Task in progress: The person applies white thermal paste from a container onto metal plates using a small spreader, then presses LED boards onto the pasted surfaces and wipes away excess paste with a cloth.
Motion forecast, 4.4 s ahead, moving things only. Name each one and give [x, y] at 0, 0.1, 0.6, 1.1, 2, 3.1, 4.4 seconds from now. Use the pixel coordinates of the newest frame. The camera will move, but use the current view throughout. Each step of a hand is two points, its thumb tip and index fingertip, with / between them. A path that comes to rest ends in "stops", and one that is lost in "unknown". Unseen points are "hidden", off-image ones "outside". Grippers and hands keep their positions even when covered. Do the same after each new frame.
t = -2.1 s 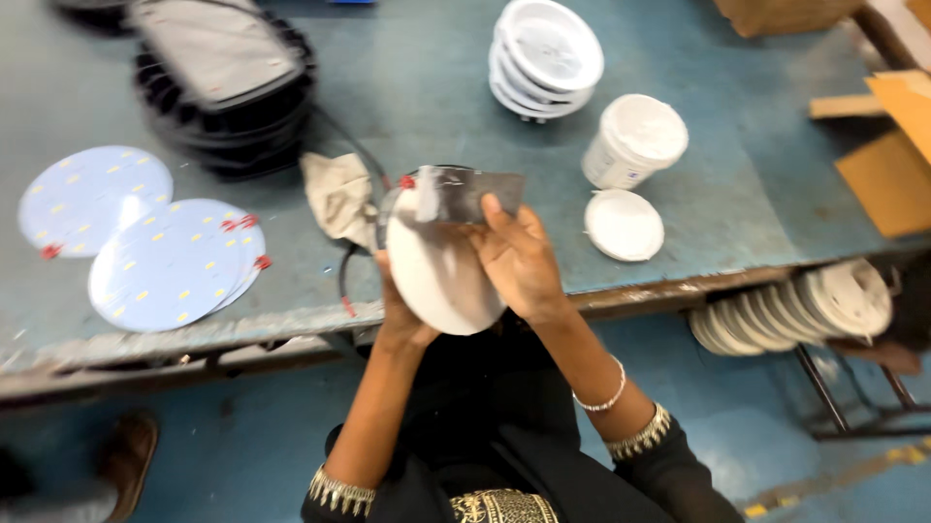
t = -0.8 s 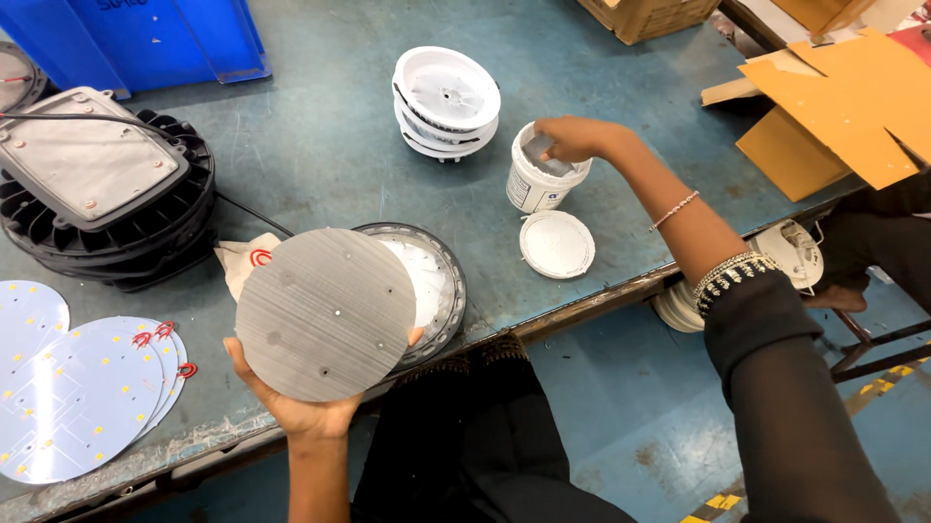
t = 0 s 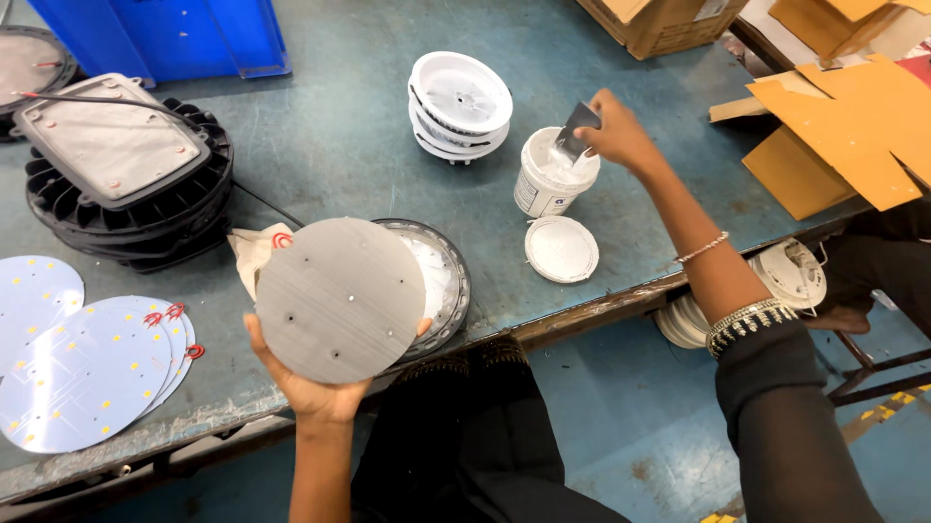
round LED board with metal back: [340, 299] [344, 295] [390, 273] [380, 303] [424, 304] [442, 313] [429, 312]
flat metal spreader: [576, 132] [577, 133] [494, 211] [396, 311] [476, 307] [491, 285] [472, 314]
left hand: [248, 325]/[304, 268] [256, 315]/[308, 259] [307, 287]/[368, 234] [309, 327]/[357, 280] [431, 383]/[413, 276] [440, 402]/[428, 284] [401, 322]/[424, 271]
right hand: [579, 132]/[592, 114] [581, 132]/[591, 112] [517, 218]/[499, 195] [424, 354]/[393, 316] [463, 310]/[457, 300] [476, 287]/[468, 281] [452, 316]/[444, 282]

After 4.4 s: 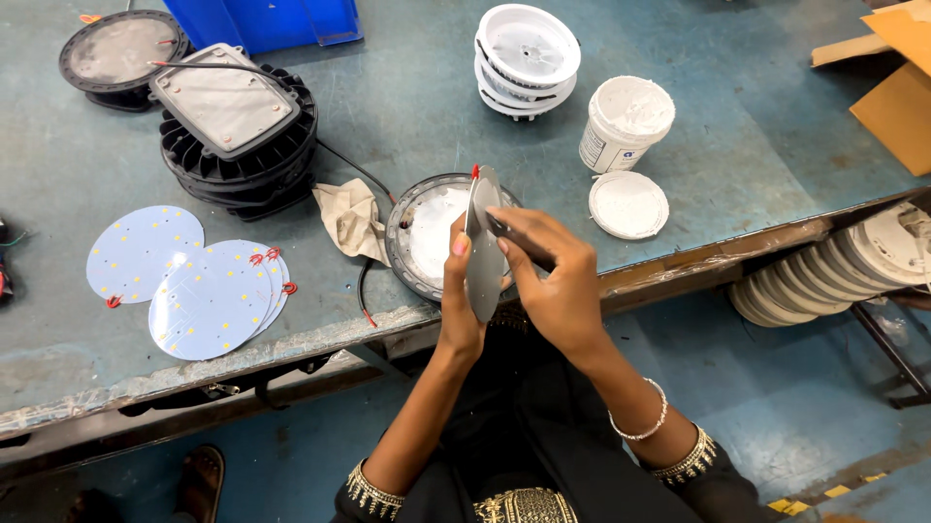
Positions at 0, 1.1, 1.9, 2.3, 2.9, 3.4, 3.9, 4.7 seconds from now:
round LED board with metal back: [483, 244] [473, 233] [447, 216] [452, 206] [465, 185] [456, 216] [452, 218] [456, 229]
flat metal spreader: [521, 240] [544, 225] [518, 265] [512, 239] [526, 251] [518, 209] [505, 254] [492, 245]
left hand: [457, 247]/[480, 210] [415, 209]/[479, 195] [392, 210]/[430, 178] [419, 218]/[441, 174] [484, 256]/[443, 163] [439, 261]/[432, 198] [428, 260]/[434, 205] [417, 262]/[454, 228]
right hand: [502, 242]/[495, 210] [541, 232]/[525, 210] [512, 266]/[499, 245] [498, 246]/[502, 227] [505, 261]/[507, 244] [502, 214]/[497, 186] [496, 257]/[480, 234] [494, 250]/[481, 227]

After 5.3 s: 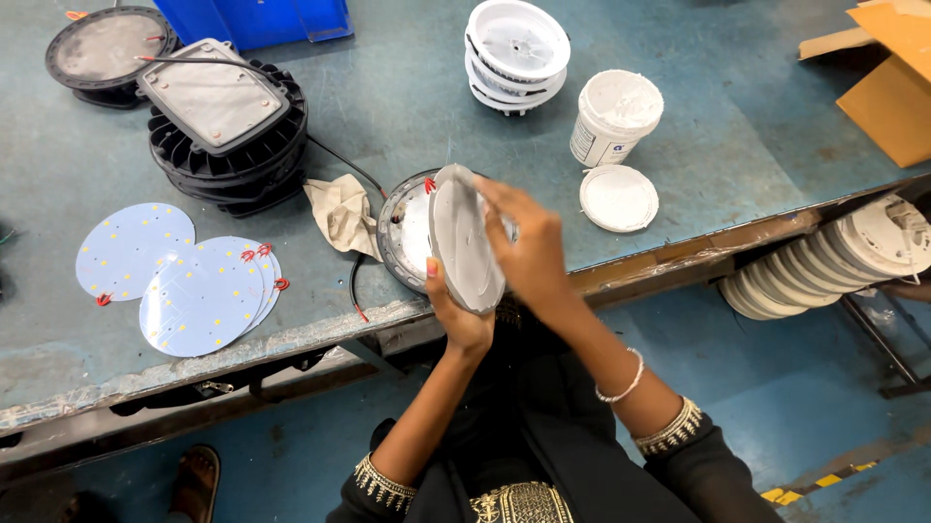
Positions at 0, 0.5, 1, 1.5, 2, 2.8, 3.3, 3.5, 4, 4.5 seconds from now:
round LED board with metal back: [467, 240] [472, 243] [475, 246] [497, 258] [499, 255] [493, 252] [468, 247] [470, 242] [461, 244] [457, 245]
flat metal spreader: [495, 206] [519, 206] [520, 246] [527, 225] [518, 243] [541, 214] [524, 266] [544, 219] [513, 271] [498, 283]
left hand: [428, 265]/[459, 223] [428, 269]/[463, 227] [433, 267]/[469, 232] [471, 268]/[491, 224] [459, 251]/[493, 227] [433, 234]/[495, 212] [405, 231]/[457, 200] [410, 242]/[459, 208] [405, 251]/[449, 215] [403, 248]/[443, 215]
right hand: [486, 208]/[480, 175] [504, 211]/[494, 184] [503, 251]/[497, 229] [510, 230]/[517, 212] [512, 245]/[504, 218] [543, 222]/[525, 199] [536, 271]/[517, 243] [534, 227]/[527, 203] [517, 271]/[507, 247] [498, 281]/[483, 257]

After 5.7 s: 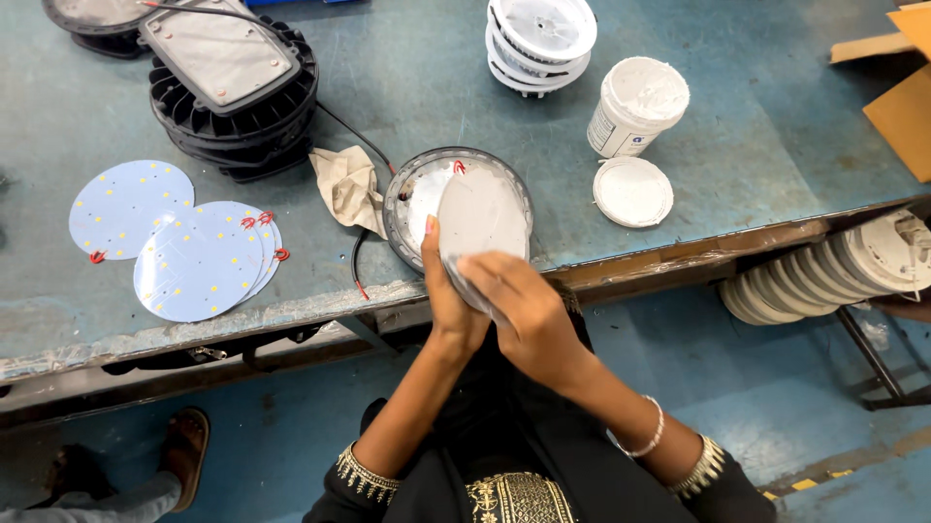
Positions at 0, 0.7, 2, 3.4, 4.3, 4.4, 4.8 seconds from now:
round LED board with metal back: [483, 235] [455, 223] [441, 218] [450, 226] [436, 222] [442, 222] [439, 230]
flat metal spreader: [474, 288] [528, 223] [504, 261] [498, 231] [458, 283] [444, 284] [536, 257]
left hand: [426, 229]/[473, 204] [408, 240]/[445, 204] [398, 244]/[438, 206] [389, 239]/[428, 197] [370, 240]/[411, 196] [370, 236]/[415, 194] [358, 226]/[414, 187]
right hand: [494, 292]/[471, 261] [518, 225]/[525, 224] [493, 270]/[493, 246] [509, 245]/[492, 217] [480, 295]/[450, 267] [479, 290]/[440, 264] [546, 256]/[507, 235]

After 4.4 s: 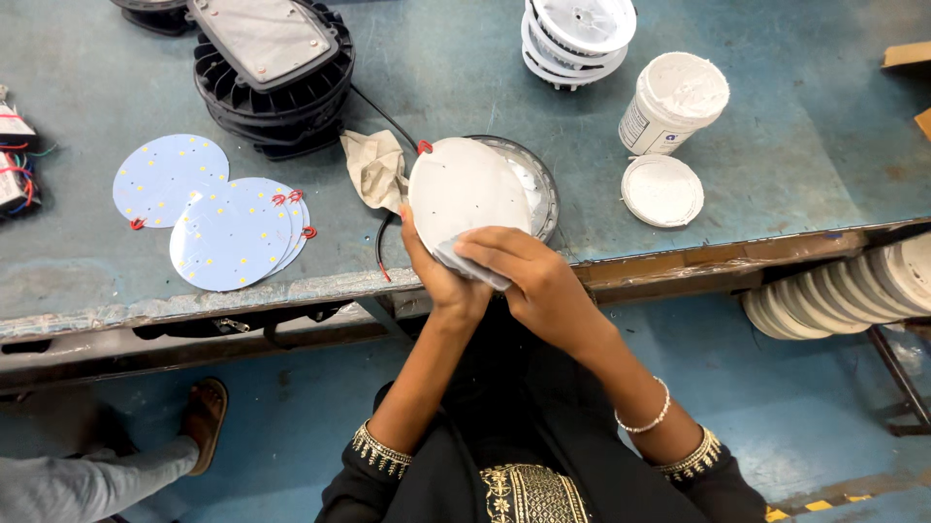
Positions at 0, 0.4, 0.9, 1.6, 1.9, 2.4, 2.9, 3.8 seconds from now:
round LED board with metal back: [468, 208] [465, 215] [464, 223] [439, 214] [437, 215] [436, 214] [443, 220] [465, 222]
flat metal spreader: [471, 263] [562, 244] [546, 233] [720, 204] [680, 201] [629, 214] [636, 223] [636, 223]
left hand: [398, 216]/[444, 178] [388, 206]/[444, 171] [394, 197]/[443, 169] [369, 203]/[416, 165] [368, 205]/[412, 167] [364, 206]/[412, 167] [367, 212]/[418, 178] [376, 208]/[449, 179]
right hand: [502, 275]/[466, 245] [571, 247]/[534, 223] [586, 245]/[537, 223] [743, 212]/[746, 207] [698, 218]/[697, 214] [628, 221]/[617, 216] [584, 235]/[582, 227] [546, 228]/[548, 223]

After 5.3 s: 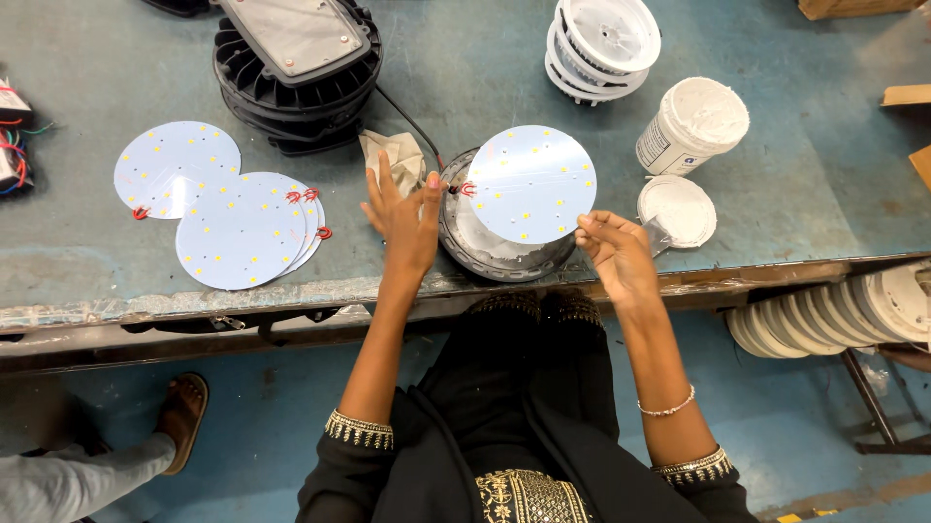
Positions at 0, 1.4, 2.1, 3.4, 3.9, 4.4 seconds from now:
round LED board with metal back: [531, 185] [510, 203] [500, 208] stops
crumpled beige cloth: [394, 160] [394, 160] [394, 160] [431, 264] [461, 280] [521, 264]
left hand: [438, 183]/[447, 189] [403, 188]/[425, 185] [238, 219]/[325, 175] [241, 265]/[330, 192] [325, 331]/[380, 216] [309, 300]/[396, 217]
right hand: [587, 219]/[584, 218] [563, 244]/[551, 246] [468, 234]/[465, 215] [435, 274]/[434, 264] [463, 251]/[465, 256] [546, 236]/[543, 220]

